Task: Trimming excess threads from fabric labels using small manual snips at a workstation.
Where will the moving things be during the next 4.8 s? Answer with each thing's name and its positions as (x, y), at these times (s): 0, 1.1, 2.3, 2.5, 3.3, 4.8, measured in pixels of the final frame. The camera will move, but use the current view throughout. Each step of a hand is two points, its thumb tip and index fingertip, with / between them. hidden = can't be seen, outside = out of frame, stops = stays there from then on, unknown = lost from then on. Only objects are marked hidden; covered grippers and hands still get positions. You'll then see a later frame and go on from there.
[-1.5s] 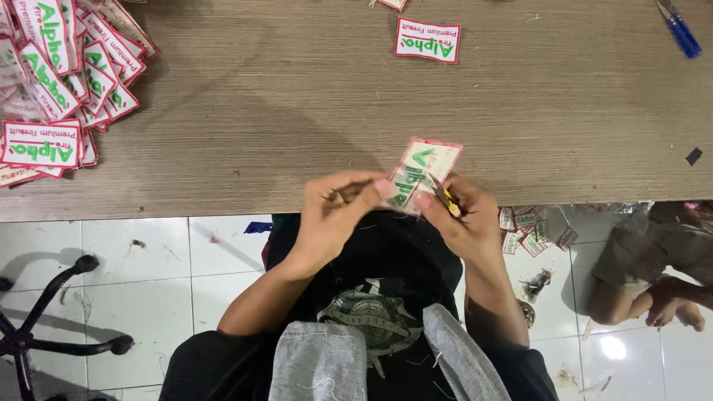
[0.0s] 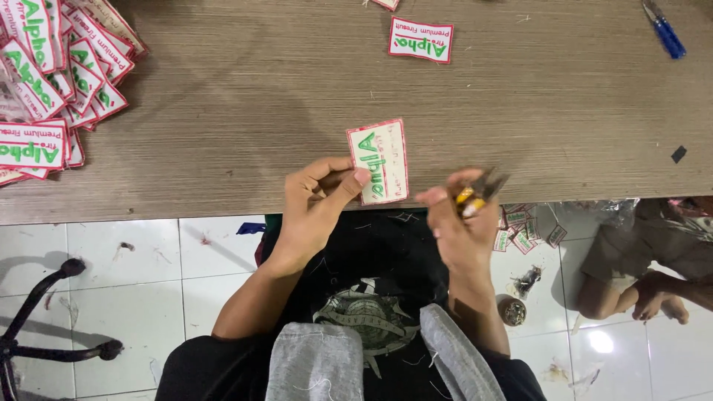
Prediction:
yellow-handled thread snips: (479, 194) (473, 203) (443, 200) (438, 200) (439, 210) (417, 221)
red-bordered Alpha fabric label: (379, 163) (378, 185) (388, 197) (384, 193) (371, 173) (368, 186)
left hand: (372, 171)/(372, 162) (378, 191)/(360, 229) (387, 201)/(386, 216) (386, 201)/(386, 212) (387, 191)/(384, 184) (391, 202)/(378, 215)
right hand: (436, 187)/(449, 180) (447, 181)/(440, 184) (419, 191)/(412, 200) (415, 207)/(422, 189) (418, 206)/(443, 199) (413, 202)/(408, 200)

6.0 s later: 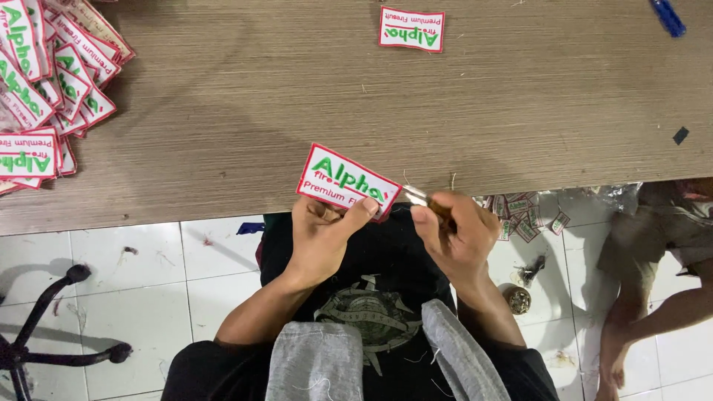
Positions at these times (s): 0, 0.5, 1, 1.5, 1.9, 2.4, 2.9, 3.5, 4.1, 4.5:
yellow-handled thread snips: (427, 202) (408, 202) (447, 202) (517, 216) (418, 197) (430, 205) (441, 211) (445, 208) (446, 201) (424, 203)
red-bordered Alpha fabric label: (349, 183) (353, 183) (378, 189) (376, 219) (383, 222) (383, 222) (378, 215) (379, 210) (378, 185) (376, 188)
left hand: (375, 203)/(359, 194) (374, 204)/(361, 200) (277, 140)/(288, 149) (385, 201)/(392, 194) (388, 202)/(396, 196) (386, 203)/(393, 195) (384, 194)/(387, 185) (373, 183)/(378, 172) (393, 201)/(383, 206) (381, 202)/(377, 209)
right hand: (416, 206)/(432, 208) (403, 209)/(421, 208) (419, 197)/(419, 198) (485, 204)/(474, 197) (428, 201)/(422, 223) (431, 200)/(425, 228) (415, 208)/(415, 216) (417, 212)/(416, 212) (463, 217)/(443, 189) (409, 206)/(431, 188)

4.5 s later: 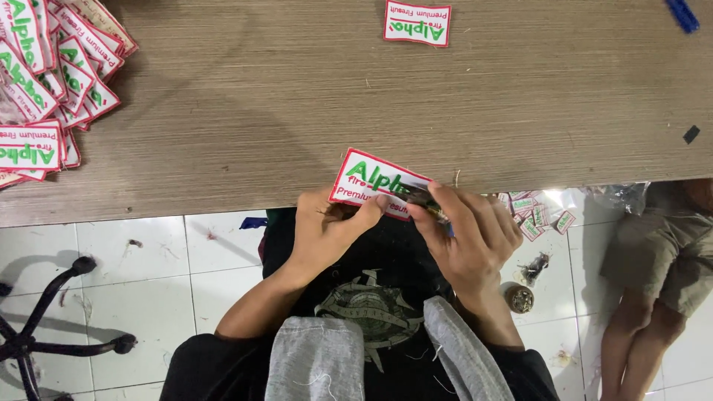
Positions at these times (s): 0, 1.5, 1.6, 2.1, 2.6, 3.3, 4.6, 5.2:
yellow-handled thread snips: (427, 200) (421, 202) (419, 201) (455, 197) (434, 213) (437, 215) (445, 194) (430, 214)
red-bordered Alpha fabric label: (379, 185) (383, 193) (384, 193) (383, 204) (384, 200) (383, 194) (380, 176) (362, 163)
left hand: (383, 199)/(379, 206) (381, 198)/(376, 217) (379, 198)/(376, 220) (383, 213)/(380, 227) (385, 208)/(378, 226) (377, 206)/(373, 224) (381, 192)/(381, 209) (379, 180)/(380, 189)
right hand: (412, 203)/(434, 185) (418, 201)/(438, 199) (421, 203)/(439, 200) (447, 197)/(448, 187) (419, 211)/(439, 197) (419, 214)/(442, 205) (441, 206)/(452, 189) (402, 199)/(402, 212)

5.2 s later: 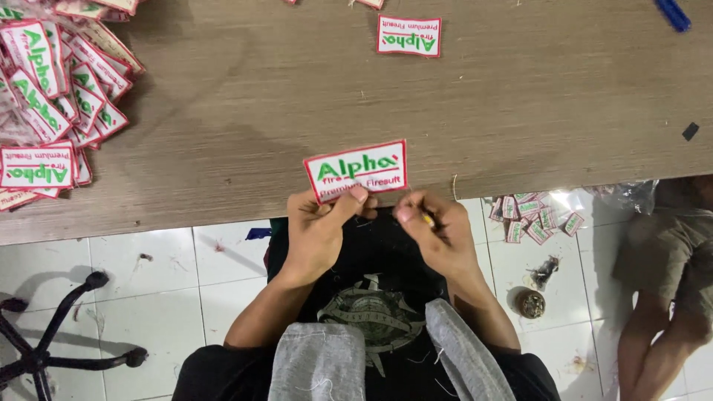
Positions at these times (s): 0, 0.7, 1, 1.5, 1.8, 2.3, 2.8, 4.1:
yellow-handled thread snips: (426, 218) (451, 196) (457, 196) (477, 188) (469, 188) (468, 171) (460, 158) outside
red-bordered Alpha fabric label: (356, 170) (379, 179) (390, 177) (408, 166) (400, 167) (393, 165) (391, 164) outside
left hand: (373, 186)/(375, 195) (386, 192)/(387, 194) (356, 188)/(365, 185) (309, 163)/(310, 148) (379, 199)/(367, 173) (364, 184)/(363, 173) (363, 183)/(362, 171) outside
right hand: (398, 204)/(398, 217) (426, 192)/(418, 196) (431, 190)/(422, 195) (447, 182)/(441, 186) (442, 183)/(433, 184) (441, 169)/(437, 173) (435, 160)/(433, 166) (453, 11)/(464, 23)

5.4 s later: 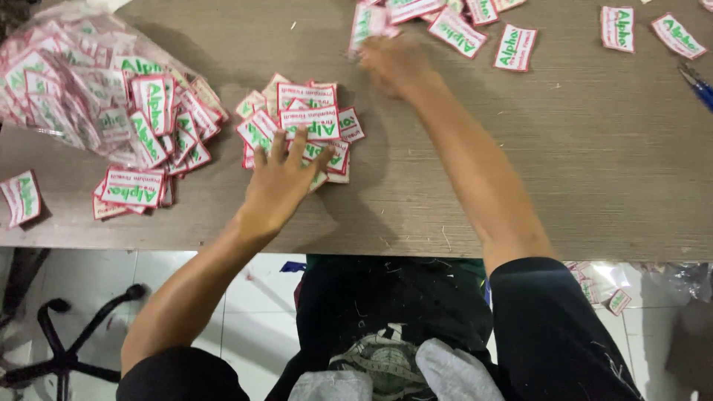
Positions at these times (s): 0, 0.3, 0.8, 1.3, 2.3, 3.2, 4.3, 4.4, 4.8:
yellow-handled thread snips: hidden (393, 41) (379, 116) (426, 232) (458, 254) (454, 246) (491, 238) (482, 242) (447, 258)
red-bordered Alpha fabric label: hidden hidden (344, 119) (391, 223) (416, 264) (420, 262) (422, 257) (424, 255) (419, 254)
small heap of Alpha labels: (299, 128) (282, 128) (298, 135) stops
left hand: (307, 170)/(329, 148) (290, 220)/(315, 150) (314, 167)/(297, 137) (389, 205)/(379, 231) (417, 239)/(419, 256) (421, 249)/(427, 241) (413, 245)/(411, 253) (410, 242)/(415, 245) (408, 239)/(414, 235)
right hand: (369, 63)/(365, 48) (410, 52)/(411, 46) (358, 121)/(373, 123) (413, 230)/(417, 244) (446, 254)/(459, 246) (450, 250)/(457, 243) (480, 240)/(468, 241) (472, 256)/(466, 249) (433, 259)/(453, 251)

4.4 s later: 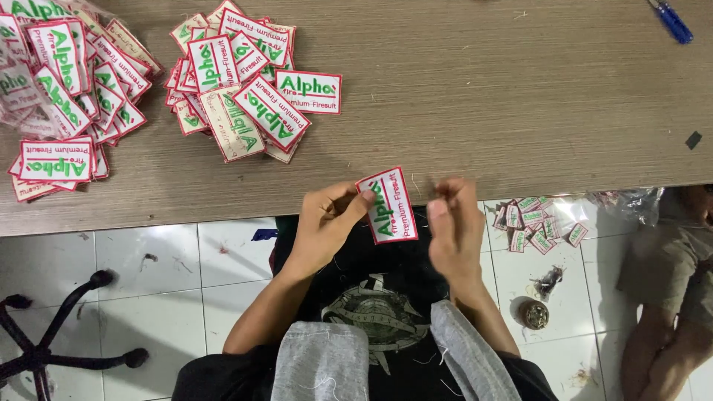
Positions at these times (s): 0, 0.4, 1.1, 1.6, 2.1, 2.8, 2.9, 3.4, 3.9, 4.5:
yellow-handled thread snips: (445, 186) (410, 205) (411, 207) (414, 205) (414, 209) stops
right hand: (436, 201)/(431, 195) (397, 207)/(416, 198) (397, 211)/(418, 201) (402, 208)/(421, 198) (400, 212)/(423, 204) stops

